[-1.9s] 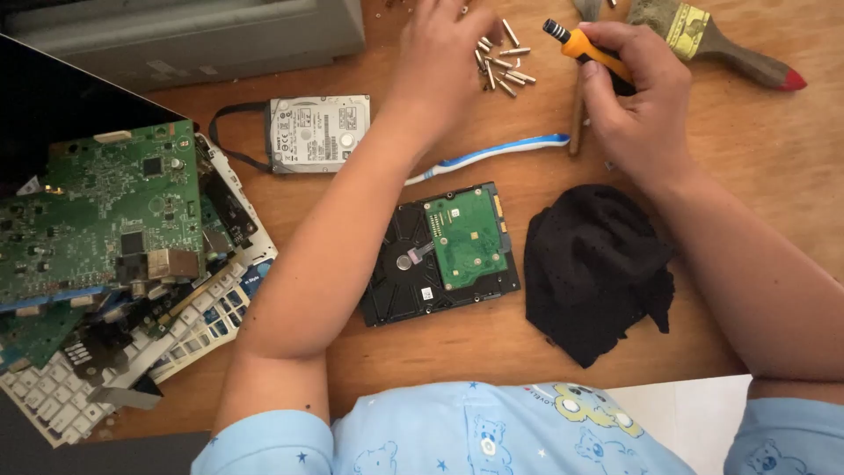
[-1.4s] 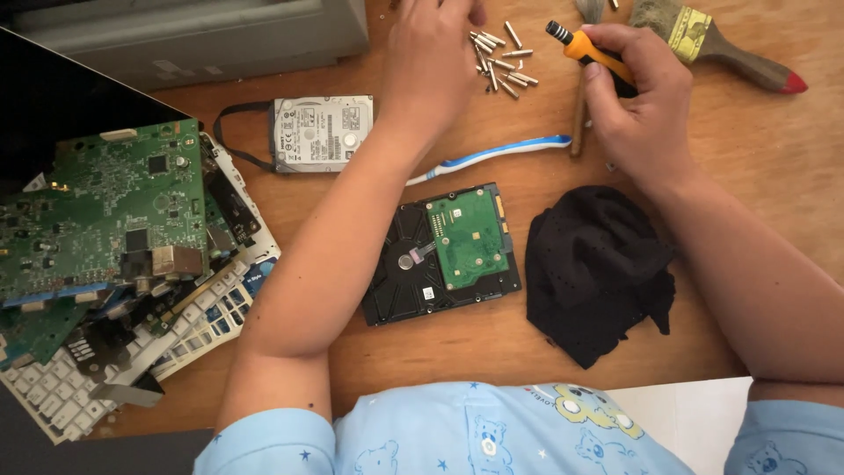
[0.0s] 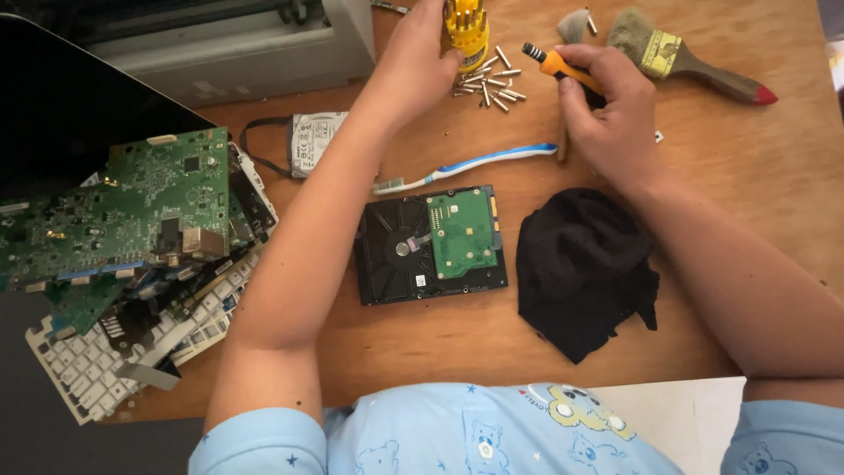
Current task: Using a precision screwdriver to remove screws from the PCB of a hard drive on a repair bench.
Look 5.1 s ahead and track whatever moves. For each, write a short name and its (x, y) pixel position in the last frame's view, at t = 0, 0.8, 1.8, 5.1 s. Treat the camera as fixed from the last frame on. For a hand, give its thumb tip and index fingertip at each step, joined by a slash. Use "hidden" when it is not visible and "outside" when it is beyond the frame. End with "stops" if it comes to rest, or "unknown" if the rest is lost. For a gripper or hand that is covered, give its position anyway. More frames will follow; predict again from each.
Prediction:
left hand: (457, 51)/outside (437, 104)/(460, 86) (444, 76)/(440, 67) unknown
right hand: (567, 78)/(559, 55) (570, 74)/(559, 51) (566, 75)/(558, 53) (549, 85)/(541, 58)

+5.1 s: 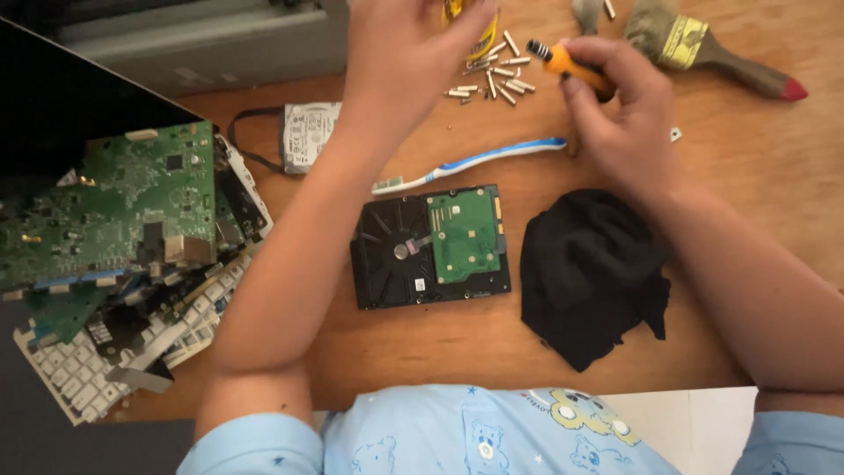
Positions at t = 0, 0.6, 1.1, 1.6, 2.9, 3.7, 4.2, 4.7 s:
orange and black precision screwdriver: (575, 69) (512, 163) (526, 169) (531, 144) (534, 167) (507, 165) (519, 160) (520, 158)
small metal screwdriver bit: hidden (440, 163) (440, 169) (450, 168) (473, 185) (470, 187) (467, 188) hidden
right hand: (570, 82)/(563, 52) (502, 170)/(487, 145) (524, 182)/(520, 157) (544, 165)/(551, 122) (517, 184)/(539, 128) (501, 188)/(525, 136) (513, 181)/(547, 136) (518, 183)/(549, 124)

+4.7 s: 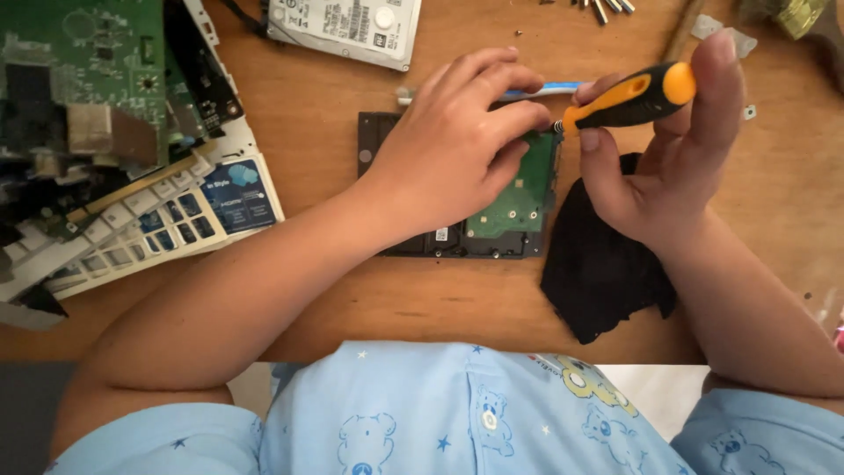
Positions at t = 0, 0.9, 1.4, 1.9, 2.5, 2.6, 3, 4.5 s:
orange and black precision screwdriver: (625, 102) (615, 89) (609, 84) (627, 86) (618, 81) (614, 78) (623, 83) (624, 86)
right hand: (590, 133)/(716, 64) (577, 119)/(703, 55) (575, 121)/(676, 45) (585, 119)/(695, 34) (560, 124)/(694, 40) (566, 113)/(681, 37) (569, 119)/(698, 45) (601, 110)/(650, 43)

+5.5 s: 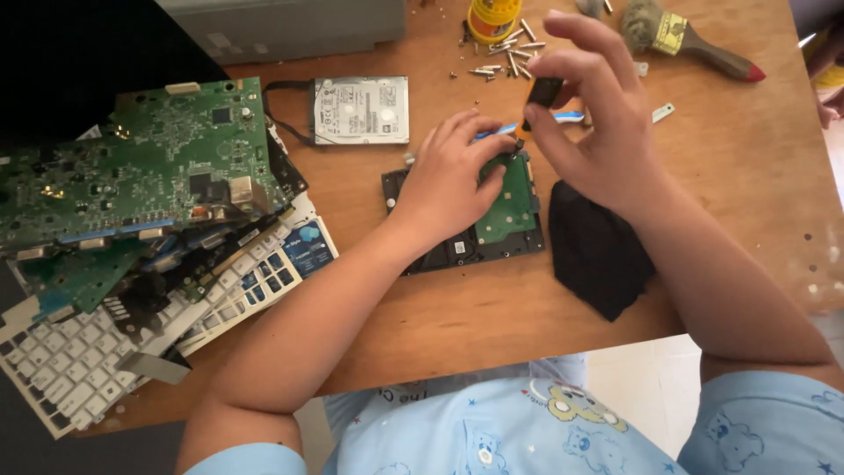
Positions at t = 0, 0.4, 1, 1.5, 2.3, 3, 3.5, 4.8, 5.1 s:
orange and black precision screwdriver: (541, 100) (555, 110) (540, 109) (541, 109) (550, 105) (557, 114) (613, 54) (598, 48) (598, 47)
small metal screwdriver bit: hidden hidden hidden hidden hidden hidden (544, 115) (536, 99) (536, 100)
left hand: (498, 168)/(510, 147) (498, 167)/(511, 148) (498, 167)/(509, 149) (498, 165)/(509, 145) (498, 169)/(511, 148) (499, 164)/(512, 149) (509, 151)/(512, 140) (517, 142)/(512, 153) (517, 144)/(512, 154)
right hand: (535, 99)/(537, 68) (549, 102)/(566, 77) (545, 111)/(541, 71) (530, 128)/(535, 73) (545, 117)/(544, 70) (546, 128)/(541, 68) (603, 56)/outside (590, 45)/outside (590, 46)/outside

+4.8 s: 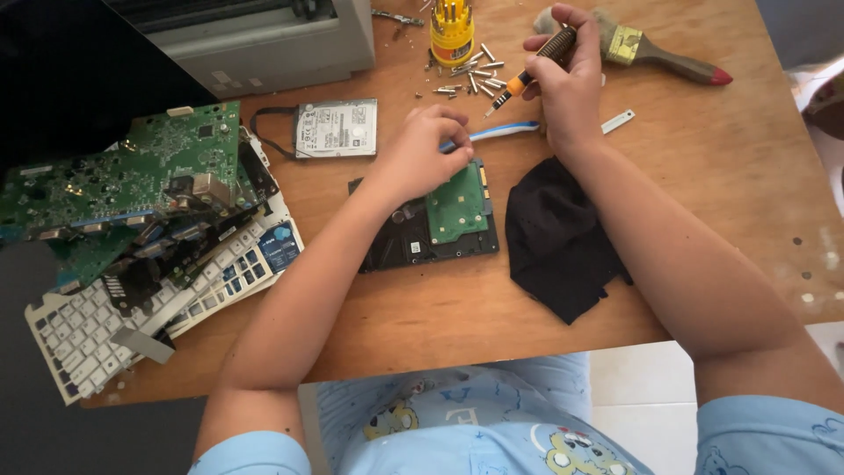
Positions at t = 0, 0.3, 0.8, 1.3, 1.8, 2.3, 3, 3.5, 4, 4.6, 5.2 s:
orange and black precision screwdriver: (541, 62) (539, 62) (539, 62) (563, 48) (563, 48) (562, 51) (498, 79) (456, 181) (463, 197) stops
small metal screwdriver bit: (491, 112) (489, 112) (489, 114) (500, 85) (499, 87) (500, 84) (453, 142) (427, 223) (425, 218) (426, 216) hidden
blue and white toothbrush: (475, 136) (475, 136) (475, 136) (475, 136) (481, 129) (470, 102) (431, 124) stops
left hand: (469, 149)/(466, 160) (471, 152)/(469, 162) (480, 161)/(474, 163) (506, 143)/(505, 147) (493, 134)/(494, 125) (457, 118)/(465, 108) (438, 273)/(414, 150) (445, 275)/(435, 207) (440, 269)/(432, 217) stops
right hand: (533, 60)/(553, 17) (532, 61)/(551, 16) (533, 62)/(552, 16) (564, 44)/(591, 7) (559, 43)/(586, 11) (561, 44)/(589, 10) (480, 83)/(511, 42) (453, 202)/(450, 135) (464, 217)/(464, 159) (466, 219)/(463, 161) (465, 212)/(471, 152)

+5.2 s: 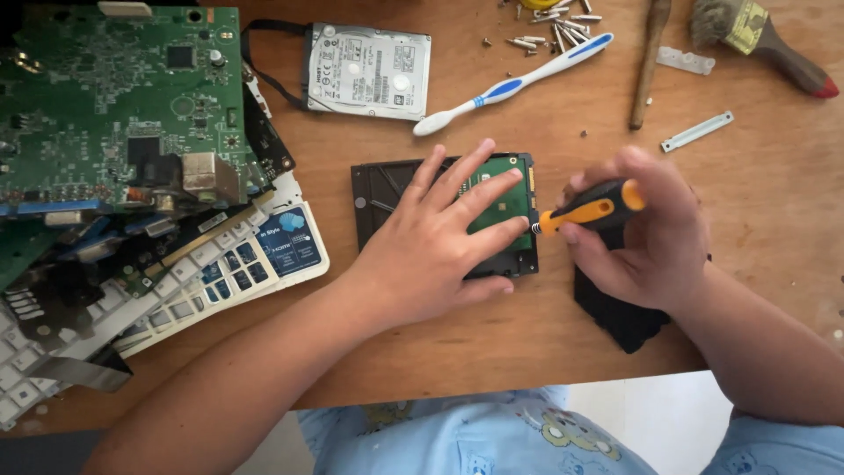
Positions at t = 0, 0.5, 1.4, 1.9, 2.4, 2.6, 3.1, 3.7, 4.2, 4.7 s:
right hand: (570, 226)/(640, 166) (558, 232)/(623, 198) (572, 231)/(621, 179) (577, 220)/(641, 158) (570, 234)/(625, 178) (556, 229)/(624, 187) (571, 221)/(622, 164) (577, 227)/(654, 156) (568, 227)/(627, 163) (563, 242)/(625, 163)

